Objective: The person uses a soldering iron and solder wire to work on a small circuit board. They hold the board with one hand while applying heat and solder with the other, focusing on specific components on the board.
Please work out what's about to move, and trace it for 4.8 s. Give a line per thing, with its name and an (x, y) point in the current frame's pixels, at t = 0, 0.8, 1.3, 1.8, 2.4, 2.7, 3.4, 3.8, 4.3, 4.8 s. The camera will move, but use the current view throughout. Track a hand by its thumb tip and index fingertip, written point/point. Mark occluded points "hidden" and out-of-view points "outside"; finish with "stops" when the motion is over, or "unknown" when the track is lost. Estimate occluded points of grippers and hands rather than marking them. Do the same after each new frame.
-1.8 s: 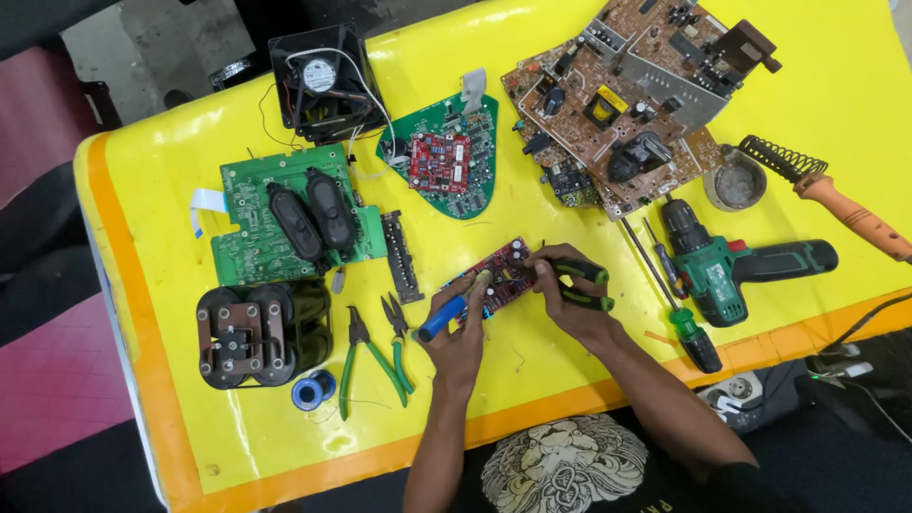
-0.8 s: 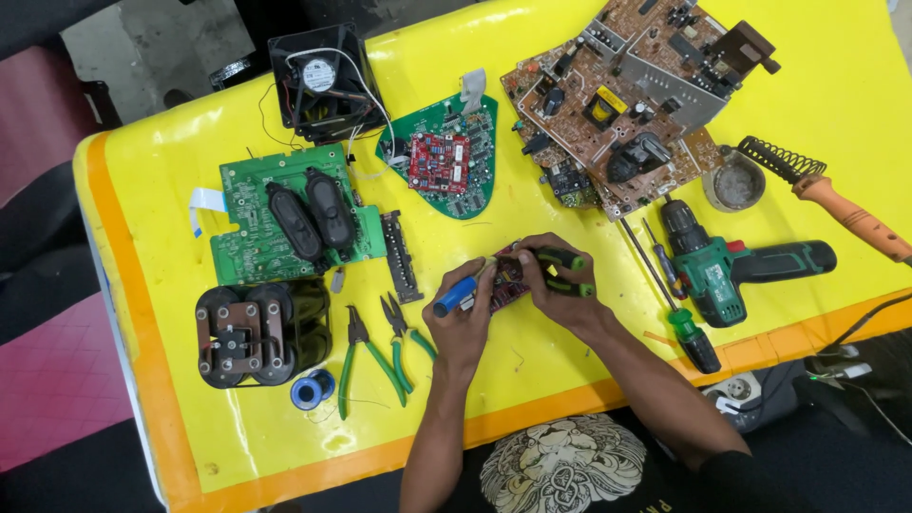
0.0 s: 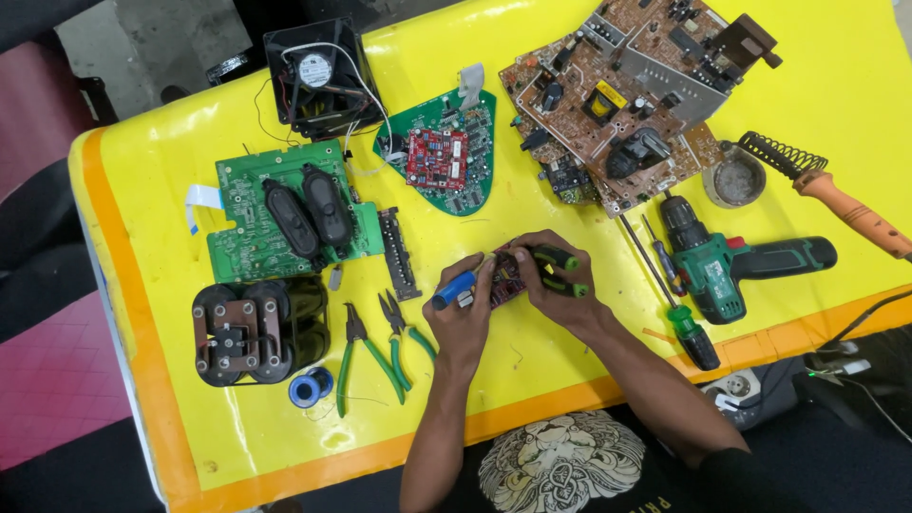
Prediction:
blue-handled pointed tool: (459, 286) (457, 276) (460, 272) (464, 271) (471, 276) (464, 284) (457, 282) (453, 282) (438, 286) (445, 288)
right hand: (517, 243)/(508, 245) (524, 248)/(515, 249) (532, 250)/(524, 255) (522, 260)/(512, 260) (528, 261)/(518, 260) (523, 253)/(514, 253) (517, 246)/(507, 249) (524, 246)/(516, 250) (511, 248)/(503, 249) (514, 247)/(502, 250)

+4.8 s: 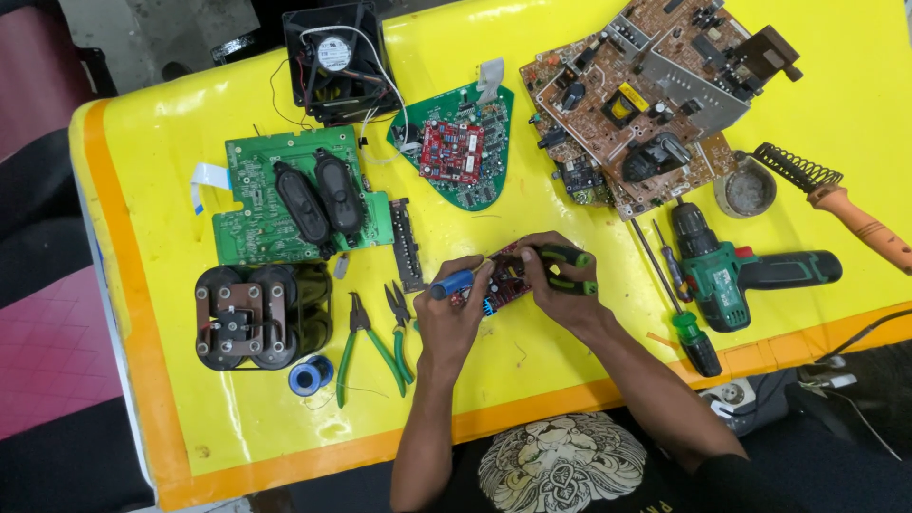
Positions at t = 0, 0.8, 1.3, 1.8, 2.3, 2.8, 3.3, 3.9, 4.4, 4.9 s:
blue-handled pointed tool: (457, 282) (457, 286) (472, 256) (468, 279) (466, 275) (471, 285) (462, 280) (472, 294) (470, 292) (460, 295)
black and green handled pliers: (560, 268) (559, 283) (561, 282) (560, 286) (556, 289) (598, 275) (582, 289) (578, 290) (571, 286) (576, 281)
left hand: (490, 268)/(481, 262) (494, 278)/(484, 270) (503, 257)/(489, 255) (499, 273)/(487, 264) (499, 276)/(485, 267) (500, 287)/(491, 277) (496, 278)/(487, 271) (505, 284)/(497, 274) (503, 285)/(493, 275) (496, 287)/(488, 277)
right hand: (529, 245)/(517, 247) (524, 261)/(513, 264) (528, 262)/(517, 263) (525, 263)/(516, 262) (523, 268)/(514, 267) (568, 254)/(554, 258) (549, 268)/(538, 269) (546, 269)/(535, 270) (538, 267)/(527, 270) (545, 262)/(533, 263)

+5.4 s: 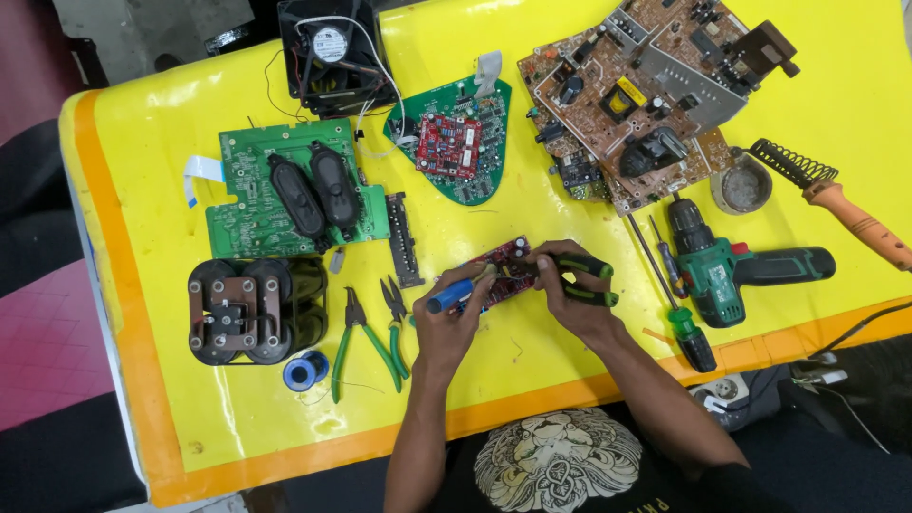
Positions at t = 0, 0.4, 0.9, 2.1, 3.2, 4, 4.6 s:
blue-handled pointed tool: (455, 292) (440, 310) (467, 277) (467, 278) (467, 276) (458, 294) (453, 312)
black and green handled pliers: (573, 275) (589, 275) (558, 271) (550, 273) (564, 280) (561, 267) (541, 263)
left hand: (493, 282)/(486, 272) (476, 284)/(469, 278) (500, 264)/(492, 253) (497, 263)/(488, 251) (498, 266)/(492, 255) (490, 281)/(484, 270) (491, 298)/(488, 286)
right hand: (542, 257)/(531, 258) (558, 256)/(547, 254) (529, 246)/(520, 247) (520, 249)/(511, 250) (532, 257)/(522, 258) (528, 248)/(516, 253) (504, 249)/(496, 255)

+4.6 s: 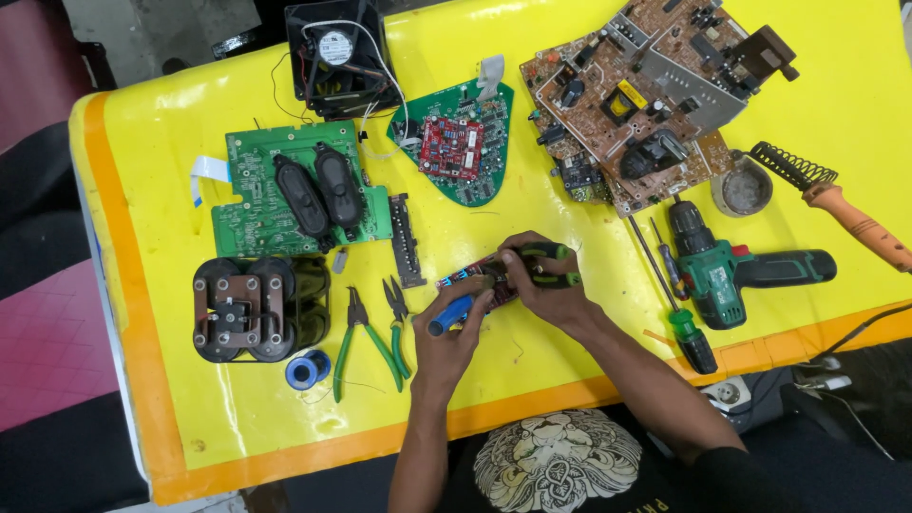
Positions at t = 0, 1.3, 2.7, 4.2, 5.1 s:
blue-handled pointed tool: (455, 311) (459, 310) (455, 280) (455, 285) (446, 320)
black and green handled pliers: (542, 264) (538, 267) (542, 298) (544, 296) (513, 275)
left hand: (492, 297)/(489, 285) (490, 293)/(486, 281) (489, 274)/(482, 268) (491, 279)/(482, 273) (479, 304)/(471, 294)
right hand: (506, 249)/(497, 255) (502, 245)/(494, 253) (510, 275)/(502, 276) (512, 273)/(501, 270) (479, 258)/(470, 258)

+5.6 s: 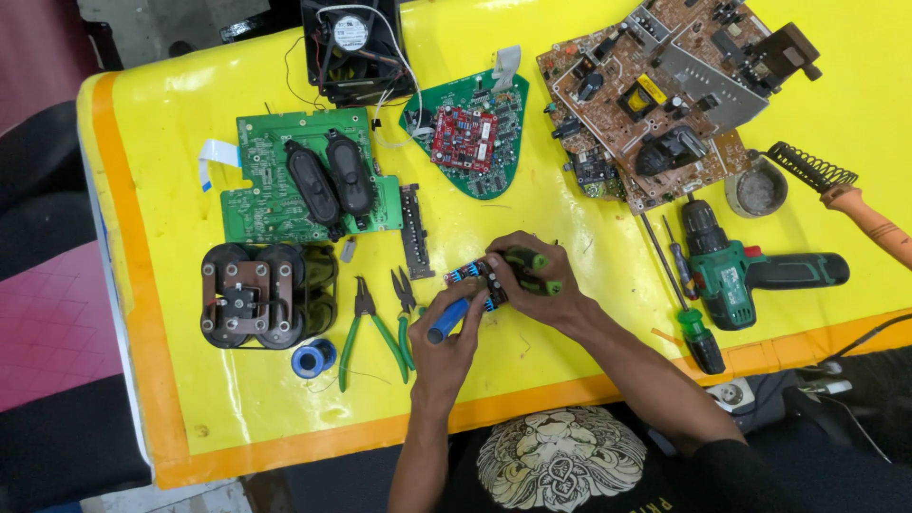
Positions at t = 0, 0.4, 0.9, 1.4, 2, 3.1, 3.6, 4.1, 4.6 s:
blue-handled pointed tool: (452, 316) (453, 323) (447, 329) (450, 330) (444, 333) (459, 346) (442, 342) (424, 349) (421, 337)
black and green handled pliers: (527, 269) (530, 277) (526, 272) (529, 266) (530, 277) (530, 278) (539, 276) (579, 315) (509, 315)
left hand: (486, 302)/(480, 288) (486, 304)/(479, 292) (483, 306)/(476, 295) (485, 310)/(477, 299) (480, 308)/(473, 298) (489, 312)/(479, 308) (482, 317)/(474, 310) (461, 331)/(452, 315) (462, 318)/(455, 309)
right hand: (492, 254)/(483, 255) (494, 255)/(485, 257) (492, 255)/(485, 257) (494, 249)/(488, 253) (495, 260)/(488, 262) (494, 259)/(485, 262) (500, 260)/(491, 262) (541, 302)/(527, 296) (477, 304)/(471, 301)

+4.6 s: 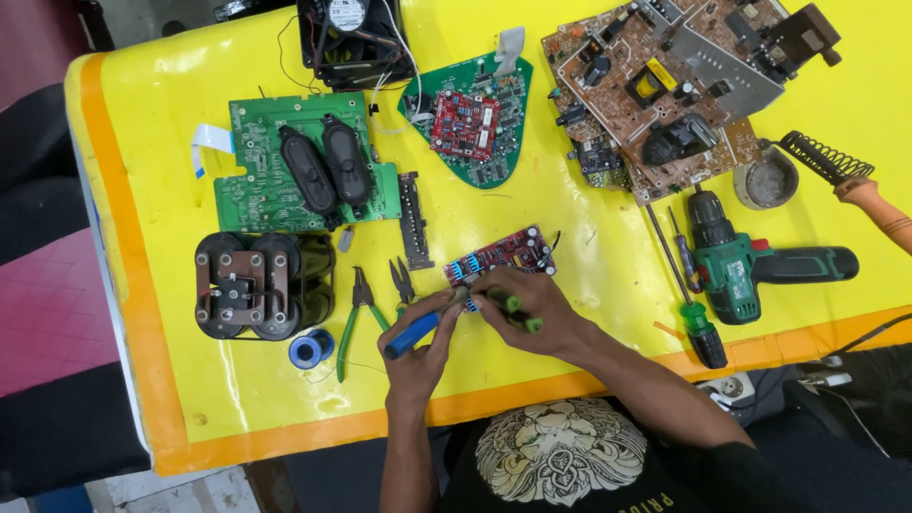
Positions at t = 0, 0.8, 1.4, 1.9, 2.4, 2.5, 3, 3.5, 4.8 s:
blue-handled pointed tool: (419, 329) (419, 320) (427, 318) (427, 308) (423, 310) (423, 310) (422, 310) (441, 307) (438, 284)
black and green handled pliers: (509, 308) (514, 299) (519, 307) (510, 311) (520, 297) (509, 311) (522, 294) (529, 297) (520, 302)
left hand: (461, 311)/(453, 301) (461, 304)/(453, 295) (466, 304)/(460, 293) (466, 295)/(461, 285) (466, 297)/(458, 285) (466, 297)/(459, 285) (466, 296)/(458, 285) (472, 291)/(464, 278) (473, 274)/(463, 262)
right hand: (476, 297)/(471, 293) (482, 286)/(469, 283) (484, 291)/(473, 288) (479, 295)/(470, 294) (484, 287)/(475, 286) (478, 294)/(469, 291) (486, 282)/(476, 282) (491, 284)/(478, 283) (483, 281)/(476, 282)

